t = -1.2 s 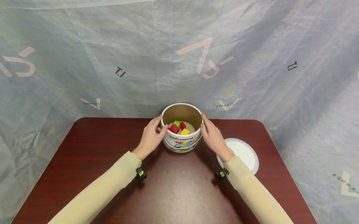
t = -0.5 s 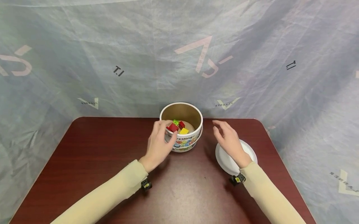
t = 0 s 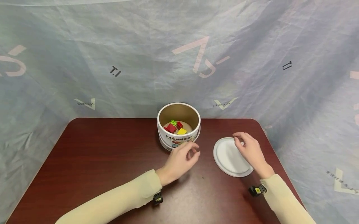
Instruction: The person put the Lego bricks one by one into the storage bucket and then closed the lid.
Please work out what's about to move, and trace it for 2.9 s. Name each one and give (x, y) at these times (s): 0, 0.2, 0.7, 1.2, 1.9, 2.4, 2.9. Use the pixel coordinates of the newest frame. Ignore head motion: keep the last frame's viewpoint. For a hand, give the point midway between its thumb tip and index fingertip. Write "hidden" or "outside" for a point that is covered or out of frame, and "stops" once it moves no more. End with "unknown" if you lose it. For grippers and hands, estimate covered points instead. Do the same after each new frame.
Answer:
white round bucket lid: (234, 157) (234, 157) (234, 157) (234, 157) (236, 156) (234, 151) (236, 145)
left hand: (200, 151) (205, 155) (212, 156) (216, 159) (217, 155) (216, 150) (217, 145)
right hand: (235, 137) (242, 142) (252, 151) (253, 154) (256, 154) (253, 146) (256, 139)

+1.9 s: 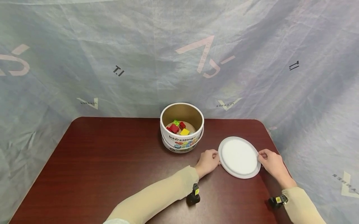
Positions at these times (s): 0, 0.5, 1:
white round bucket lid: (240, 157) (238, 152) (240, 146)
left hand: (220, 156) (219, 152) (220, 146)
right hand: (260, 156) (258, 148) (260, 141)

